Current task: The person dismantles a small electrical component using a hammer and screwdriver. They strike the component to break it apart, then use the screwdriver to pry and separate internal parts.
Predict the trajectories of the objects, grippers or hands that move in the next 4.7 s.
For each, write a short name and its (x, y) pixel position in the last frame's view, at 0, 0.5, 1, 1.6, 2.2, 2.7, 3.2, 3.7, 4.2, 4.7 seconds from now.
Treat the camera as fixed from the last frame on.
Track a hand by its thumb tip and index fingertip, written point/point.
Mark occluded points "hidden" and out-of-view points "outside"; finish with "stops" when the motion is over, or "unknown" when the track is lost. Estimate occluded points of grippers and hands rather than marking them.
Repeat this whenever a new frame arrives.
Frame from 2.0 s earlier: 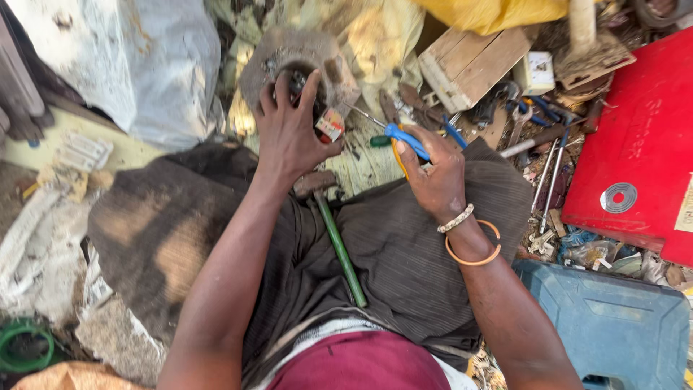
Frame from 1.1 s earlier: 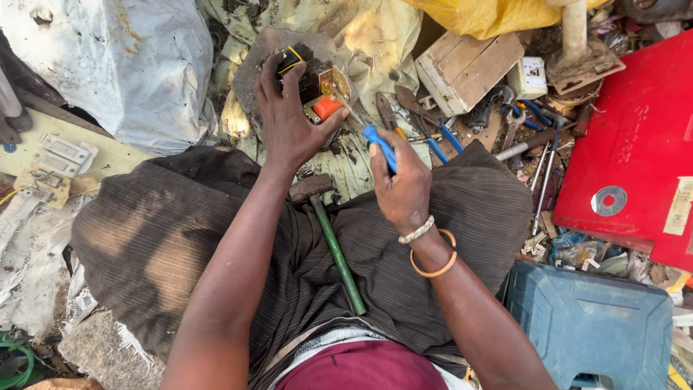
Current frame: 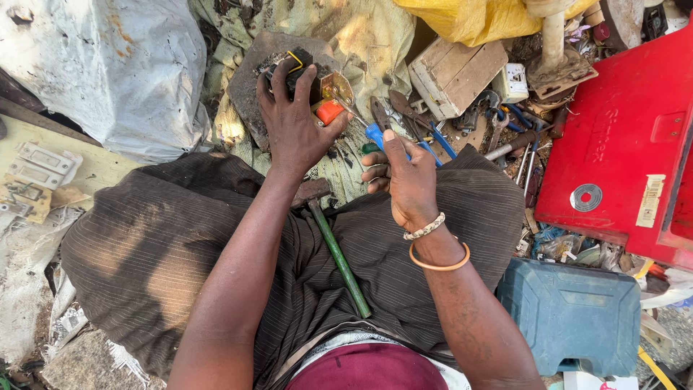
blue-handled screwdriver: (372, 131) (376, 133) (378, 131) (387, 106) (376, 97) (376, 98) (377, 105) stops
black contactor body: (292, 74) (296, 73) (297, 89) (300, 69) (292, 71) stops
orange coil with metal bracket: (330, 106) (334, 106) (330, 113) (336, 88) (325, 89) stops
left hand: (348, 117)/(314, 67) (348, 119)/(317, 70) (352, 117)/(309, 75) (355, 98)/(309, 57) (349, 99)/(301, 53) stops
right hand: (390, 137)/(377, 139) (391, 137)/(379, 136) (386, 129)/(403, 122) (389, 116)/(406, 102) (382, 105)/(393, 97) (385, 106)/(389, 109) (382, 105)/(391, 104) (380, 106)/(383, 113) (373, 110)/(383, 103) (376, 112)/(384, 98)

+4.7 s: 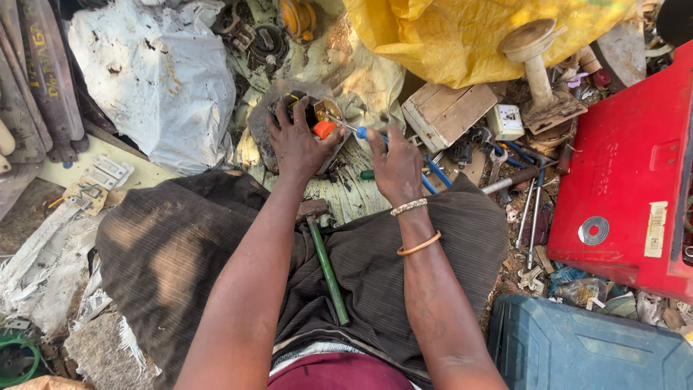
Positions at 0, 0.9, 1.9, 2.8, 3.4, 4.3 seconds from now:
blue-handled screwdriver: (362, 132) (361, 129) (360, 128) (362, 127) (365, 126) (370, 118)
left hand: (345, 136)/(304, 100) (344, 135)/(303, 100) (341, 136)/(302, 97) (333, 161)/(308, 96) (311, 149)/(305, 92) (293, 95)/(309, 85)
right hand: (363, 139)/(371, 128) (360, 131)/(371, 131) (362, 138)/(364, 127) (367, 132)/(374, 128) (374, 129)/(382, 129) (363, 128)/(374, 110)

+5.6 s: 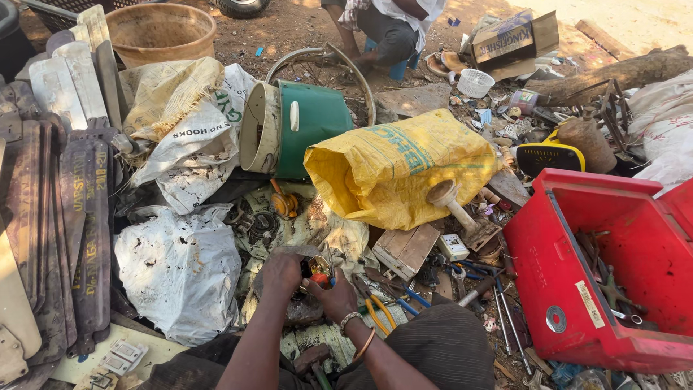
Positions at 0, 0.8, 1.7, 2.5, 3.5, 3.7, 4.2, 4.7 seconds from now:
blue-handled screwdriver: (334, 278) (335, 278) (349, 272) (354, 285) (352, 280) (354, 277) stops
black contactor body: (300, 269) (300, 266) (290, 264) (282, 272) (294, 271) (294, 267) (293, 266) (288, 273)
orange coil with metal bracket: (319, 276) (319, 279) (317, 276) (292, 286) (297, 292) stops
left hand: (293, 260)/(299, 260) (288, 261)/(298, 255) (330, 284)/(306, 260) (293, 264)/(276, 256) (307, 290)/(285, 283) (301, 296)/(288, 287) (316, 301)/(281, 276) (298, 280)/(283, 266)
right hand: (301, 282)/(340, 264) (308, 288)/(336, 277) (332, 281)/(338, 270) (344, 287)/(351, 277) (353, 291)/(351, 273) (354, 283)/(354, 271) stops

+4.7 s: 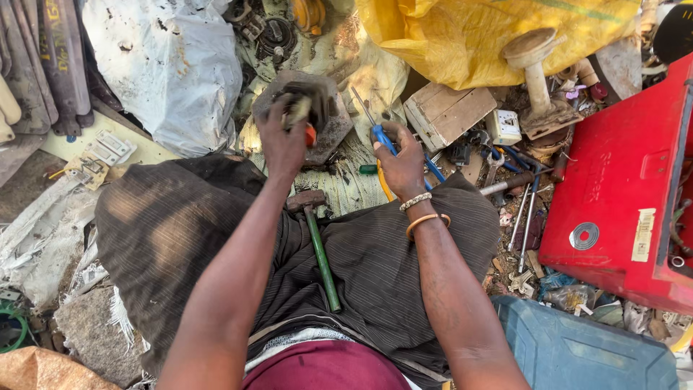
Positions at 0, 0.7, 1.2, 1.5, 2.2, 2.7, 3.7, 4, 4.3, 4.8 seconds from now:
blue-handled screwdriver: (378, 131) (381, 135) (339, 169) (333, 170) (336, 162) (333, 157) stops
orange coil with metal bracket: (306, 133) (313, 137) (321, 133) (322, 131) (319, 130) stops
left hand: (305, 118)/(289, 95) (298, 136)/(299, 149) (309, 142)/(296, 136) (311, 143)/(296, 137) (312, 140)/(296, 134) (309, 141)/(292, 133) (309, 142)/(291, 135) stops
right hand: (376, 146)/(382, 126) (382, 152)/(390, 133) (337, 177)/(346, 167) (331, 181)/(338, 167) (339, 165)/(352, 166) (327, 164)/(341, 160) (330, 159)/(340, 159) (325, 165)/(338, 162) (316, 166)/(334, 159) (325, 164)/(336, 161)

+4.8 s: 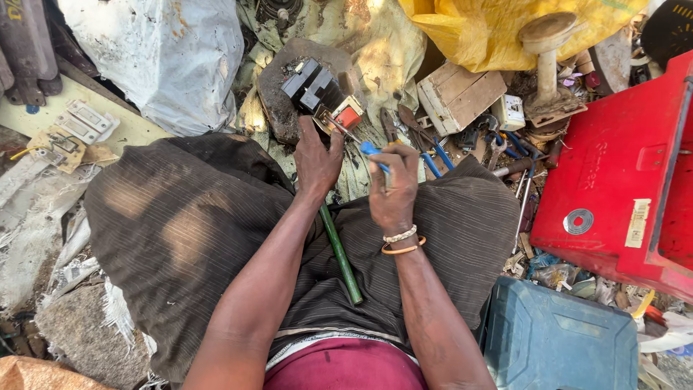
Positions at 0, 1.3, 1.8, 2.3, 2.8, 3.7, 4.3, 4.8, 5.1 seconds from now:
blue-handled screwdriver: (367, 148) (429, 145) (406, 156) (387, 165) stops
orange coil with metal bracket: (343, 116) (360, 164) (361, 157) (348, 161) (345, 167) (353, 170) (359, 173) (359, 174) (375, 167)
small black plastic piece: hidden hidden hidden hidden hidden hidden hidden (338, 169) (298, 167)
left hand: (334, 133)/(314, 123) (348, 148)/(341, 133) (348, 137)/(354, 131) (322, 126)/(358, 132) (321, 127)/(359, 139) (319, 129)/(340, 124) (336, 148)/(369, 148) (335, 147)/(356, 149) (292, 136)/(299, 151)
right hand: (371, 156)/(377, 152) (423, 162)/(437, 151) (348, 178)/(387, 138) (343, 185)/(374, 140) (363, 169)/(371, 150) (269, 223)/(288, 169) (340, 197)/(382, 158) (371, 174)/(379, 160) (398, 167)/(393, 159)

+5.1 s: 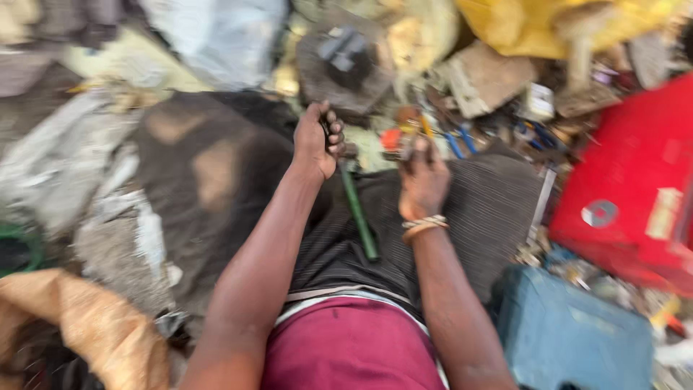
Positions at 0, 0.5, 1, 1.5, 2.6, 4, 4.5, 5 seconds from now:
black contactor body: (345, 55) (345, 55) (384, 62) outside outside outside outside outside
orange coil with metal bracket: (401, 142) (414, 147) (391, 151) (399, 136) (407, 129) stops
left hand: (325, 101)/(329, 116) outside (390, 90)/(364, 36) outside outside outside outside outside
right hand: (423, 143)/(419, 136) (422, 147)/(421, 142) (393, 160)/(403, 154) (395, 138)/(399, 132) (414, 127)/(420, 123) (410, 129)/(416, 124) stops

